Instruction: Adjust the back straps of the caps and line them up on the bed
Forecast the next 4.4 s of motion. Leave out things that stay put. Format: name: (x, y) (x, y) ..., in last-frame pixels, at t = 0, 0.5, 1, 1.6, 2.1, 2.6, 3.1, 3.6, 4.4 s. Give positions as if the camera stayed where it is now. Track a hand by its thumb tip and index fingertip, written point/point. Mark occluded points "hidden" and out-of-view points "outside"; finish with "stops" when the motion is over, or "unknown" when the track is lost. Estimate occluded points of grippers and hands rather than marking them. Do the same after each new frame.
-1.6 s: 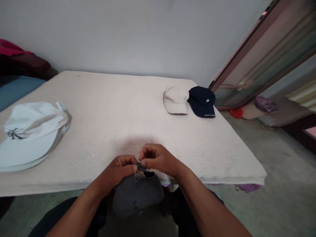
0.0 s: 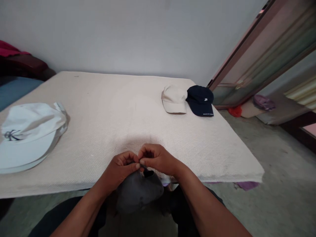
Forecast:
gray denim cap: (140, 191) (139, 192) (139, 191) (139, 191) (138, 192) (138, 191) (139, 190) (140, 191) (145, 195)
left hand: (142, 163)/(139, 163) (142, 163)/(139, 163) (140, 165)/(139, 164) (138, 166)/(135, 165) (136, 164)/(136, 161) (137, 164)/(138, 163) (129, 161)/(128, 162) (135, 157)/(133, 161) (139, 157)/(140, 165)
right hand: (141, 162)/(139, 160) (140, 162)/(138, 160) (142, 168)/(137, 162) (141, 168)/(135, 162) (139, 166)/(134, 160) (139, 168)/(134, 161) (141, 164)/(136, 157) (139, 163)/(137, 156) (147, 154)/(150, 154)

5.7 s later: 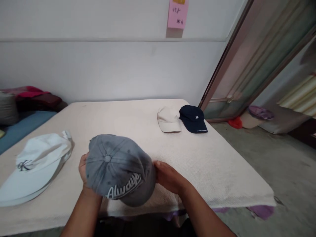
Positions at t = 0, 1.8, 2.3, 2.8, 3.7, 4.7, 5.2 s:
gray denim cap: (120, 169) (148, 120) stops
white CK logo cap: (38, 163) (38, 163) (38, 163) (38, 163) (36, 165) (71, 139) (141, 159)
left hand: (92, 151)/(95, 147) (125, 157)/(127, 152) (104, 157)/(103, 155) (5, 197)/(16, 191) (24, 192)/(28, 191) (76, 165)/(77, 162) (129, 201)/(133, 184)
right hand: (154, 163)/(148, 172) (157, 123)/(155, 122) (154, 135)/(155, 134) unknown

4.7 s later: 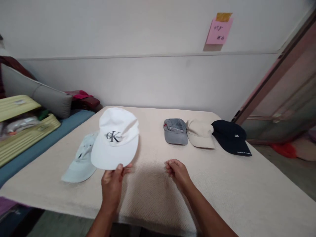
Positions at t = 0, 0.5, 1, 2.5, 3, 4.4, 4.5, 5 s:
white CK logo cap: (116, 138) (176, 171) (167, 212) (174, 236) outside outside stops
left hand: (122, 164)/(122, 161) (172, 217)/(171, 198) (157, 181)/(158, 185) (176, 190)/(178, 195) (176, 192)/(176, 198) (179, 200)/(177, 203) (178, 197)/(176, 201) (179, 205)/(177, 197)
right hand: (169, 160)/(166, 163) (203, 162)/(195, 156) (205, 213)/(190, 195) (185, 178)/(187, 188) (189, 192)/(191, 196) (185, 203)/(186, 203) (185, 200)/(186, 201) (186, 202)/(181, 195)

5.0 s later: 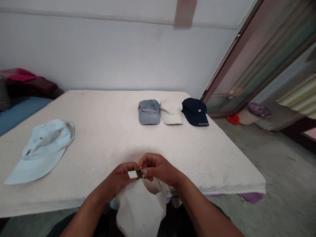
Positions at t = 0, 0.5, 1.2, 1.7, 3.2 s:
white CK logo cap: (141, 207) (141, 207) (140, 206) (141, 206) (149, 185)
left hand: (138, 176)/(139, 170) (141, 175)/(135, 172) (135, 166)/(133, 173) (133, 161)/(136, 173) (125, 149)/(125, 148)
right hand: (143, 172)/(141, 167) (139, 172)/(140, 170) (145, 173)/(141, 167) (143, 175)/(140, 169) (175, 170)/(163, 167)

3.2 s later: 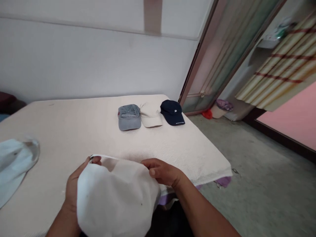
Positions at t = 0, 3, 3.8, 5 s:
white CK logo cap: (118, 197) (189, 145) stops
pale blue cap: (14, 165) (14, 165) (37, 165) (112, 183)
left hand: (96, 162)/(95, 162) outside (37, 191)/(25, 204) (87, 199)/(92, 182)
right hand: (145, 175)/(137, 174) (107, 172)/(100, 173) (84, 178)/(85, 183) (136, 173)/(127, 171)

